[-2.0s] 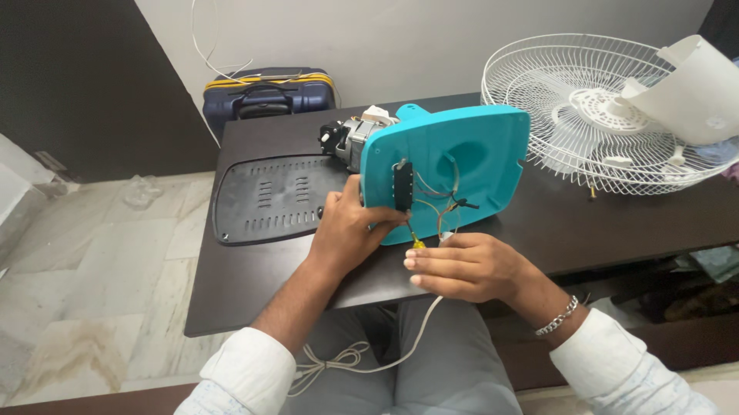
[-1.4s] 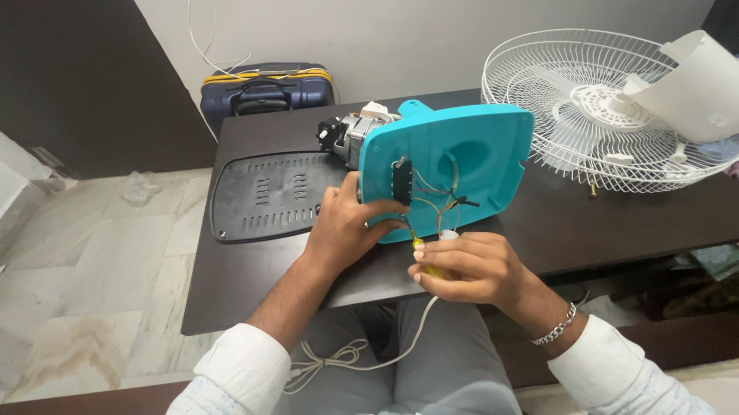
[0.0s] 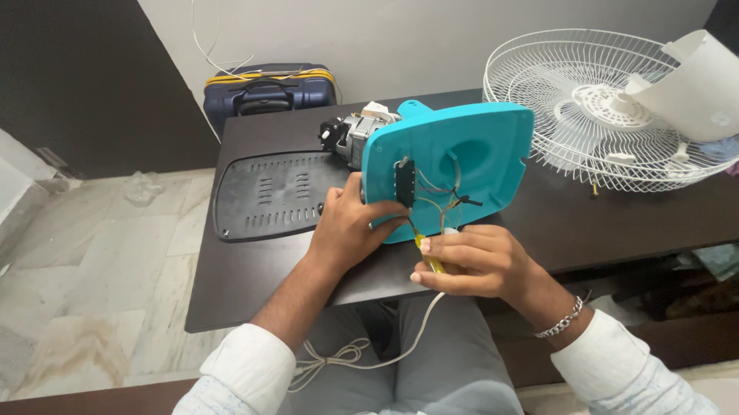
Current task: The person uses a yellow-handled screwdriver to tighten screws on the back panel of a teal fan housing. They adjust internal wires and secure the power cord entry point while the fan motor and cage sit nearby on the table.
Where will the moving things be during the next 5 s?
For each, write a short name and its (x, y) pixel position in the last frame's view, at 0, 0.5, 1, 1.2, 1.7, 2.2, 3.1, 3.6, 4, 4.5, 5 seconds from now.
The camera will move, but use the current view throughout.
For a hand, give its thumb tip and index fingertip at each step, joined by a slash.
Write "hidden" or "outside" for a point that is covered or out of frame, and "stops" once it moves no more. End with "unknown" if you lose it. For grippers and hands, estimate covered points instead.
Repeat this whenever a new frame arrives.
right hand: (421, 270)/(418, 275) (440, 273)/(430, 271) (422, 270)/(417, 280) (429, 274)/(419, 275) (438, 265)/(425, 267) (435, 279)/(425, 279) (432, 276)/(424, 274) (429, 266)/(419, 275) (429, 275)/(417, 275) (434, 270)/(426, 272) (438, 270)/(423, 272)

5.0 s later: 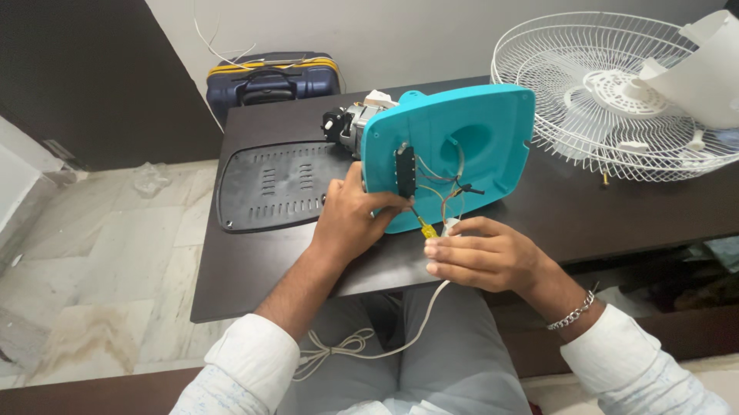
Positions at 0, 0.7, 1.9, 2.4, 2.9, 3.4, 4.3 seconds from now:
yellow-handled screwdriver: (428, 232) (426, 234) (421, 232) (423, 226) (418, 234) (426, 236) (523, 224)
left hand: (403, 212)/(406, 207) (403, 213)/(407, 207) (400, 212)/(406, 205) (401, 212)/(406, 206) (400, 211)/(404, 206) (401, 209)/(404, 202) (325, 172)/(273, 136)
right hand: (441, 263)/(427, 265) (438, 265)/(426, 268) (433, 265)/(421, 261) (432, 258)/(419, 261) (425, 269)/(420, 269) (421, 264)/(445, 263) (540, 214)/(535, 199)

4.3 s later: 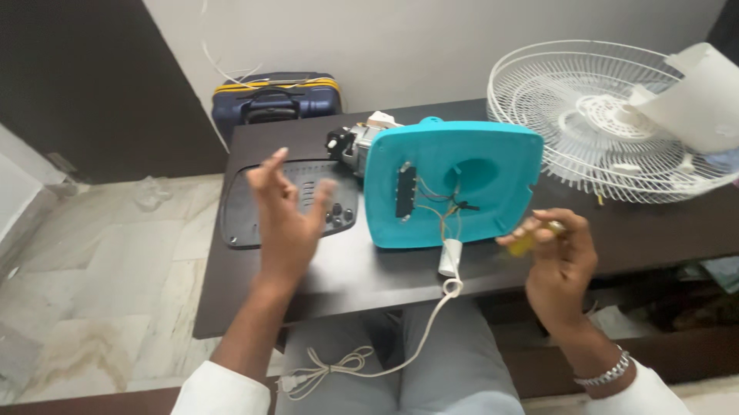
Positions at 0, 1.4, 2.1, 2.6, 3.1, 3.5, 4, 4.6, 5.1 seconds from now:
yellow-handled screwdriver: (525, 243) (428, 286) (508, 249) (505, 242) (515, 229) (495, 217) (513, 198) (516, 182) (517, 223)
left hand: (331, 187)/(282, 151) (231, 246)/(245, 238) (240, 242)/(245, 233) (242, 226)/(249, 211) (290, 210)/(280, 181) (451, 219)/(445, 187) (461, 199)/(446, 172) (456, 242)/(431, 209) (460, 285)/(435, 216)
right hand: (542, 233)/(538, 218) (411, 298)/(416, 279) (484, 254)/(490, 238) (481, 244)/(491, 237) (482, 226)/(484, 226) (467, 209)/(446, 207) (475, 197)/(468, 191) (490, 176)/(483, 158) (493, 224)/(487, 221)

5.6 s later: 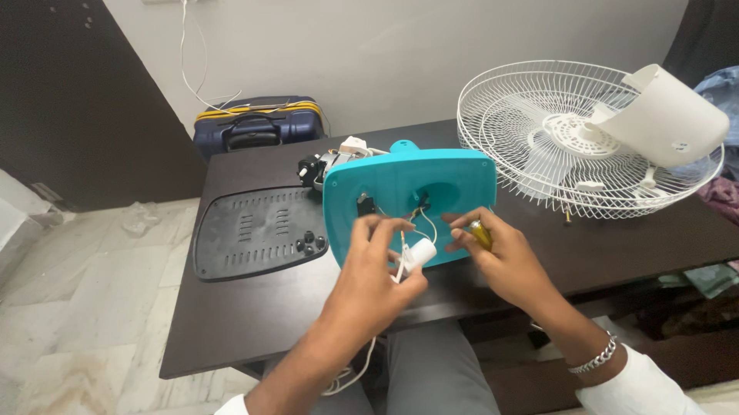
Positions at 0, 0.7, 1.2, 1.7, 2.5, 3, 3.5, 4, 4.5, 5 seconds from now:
yellow-handled screwdriver: (482, 235) (477, 230) (495, 236) (492, 261) (516, 234) (518, 295) (482, 349) (647, 225) (538, 253) (481, 239)
white cylindrical capacitor: (419, 254) (428, 233) (432, 236) (463, 233) (486, 212) (434, 279) stops
white power cord: (349, 380) (328, 385) (338, 388) (384, 382) (364, 360) (410, 360) (424, 362) (580, 222) (657, 231) (648, 232)
left hand: (420, 272)/(410, 223) (432, 244)/(427, 207) (434, 245)/(411, 208) (450, 279)/(407, 239) (419, 273)/(411, 242) (449, 240)/(445, 229) (441, 208)/(443, 187) (459, 234)/(458, 220) (460, 218)/(455, 207) (448, 222)/(450, 204)
right hand: (459, 233)/(457, 233) (454, 224)/(453, 221) (469, 229)/(466, 227) (466, 260)/(467, 251) (492, 228)/(490, 223) (489, 301)/(484, 295) (460, 360)/(462, 362) (625, 235)/(612, 218) (514, 252)/(507, 239) (465, 236)/(462, 219)

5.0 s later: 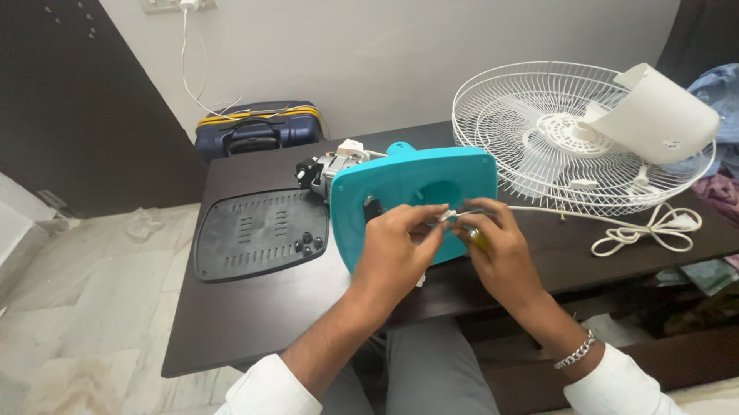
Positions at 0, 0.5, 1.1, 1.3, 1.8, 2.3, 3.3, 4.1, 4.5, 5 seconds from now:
yellow-handled screwdriver: (478, 240) (461, 222) (473, 222) (467, 259) (443, 284) (463, 250) (448, 212) (460, 242) (464, 223) (455, 221)
white cylindrical capacitor: (420, 280) (420, 280) (420, 280) (420, 280) (411, 269) (419, 249) (400, 221) (403, 217) (404, 218) (397, 221)
white power cord: (640, 229) (623, 236) (623, 234) (622, 234) (622, 237) (617, 237) (609, 236) stops
left hand: (444, 223)/(446, 205) (411, 199)/(397, 207) (400, 201)/(412, 193) (396, 200)/(407, 192) (398, 203)/(410, 197) (401, 208)/(411, 196) (420, 221)/(412, 196) (421, 216)/(412, 201) (421, 218)/(414, 201) (426, 214)/(411, 203)
right hand: (462, 237)/(459, 220) (451, 219)/(447, 208) (458, 215)/(455, 203) (450, 251)/(442, 238) (424, 295)/(419, 275) (452, 262)/(441, 251) (435, 216)/(434, 205) (432, 241)/(433, 225) (434, 224)/(437, 214) (431, 218)/(429, 201)

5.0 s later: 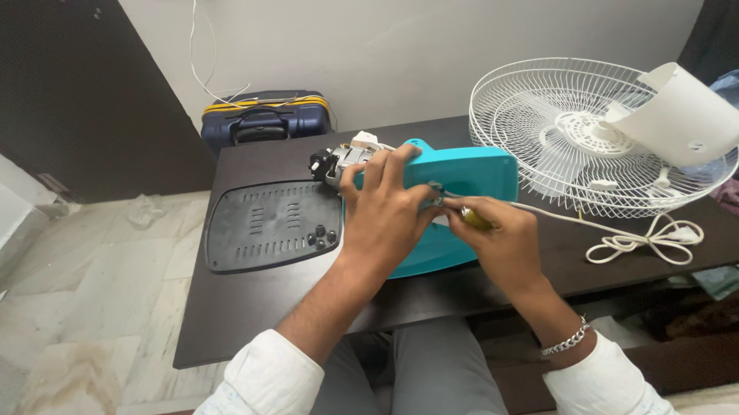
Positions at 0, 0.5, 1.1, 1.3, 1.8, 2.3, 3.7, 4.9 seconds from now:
yellow-handled screwdriver: (473, 218) (471, 211) (476, 204) (475, 203) (481, 203) (480, 201) (478, 240) (469, 223)
right hand: (448, 214)/(447, 197) (447, 214)/(446, 201) (445, 206)/(442, 200) (445, 207)/(439, 200) (442, 208)/(443, 204) (443, 204)/(455, 204) (465, 239)/(476, 225) (456, 234)/(481, 217)

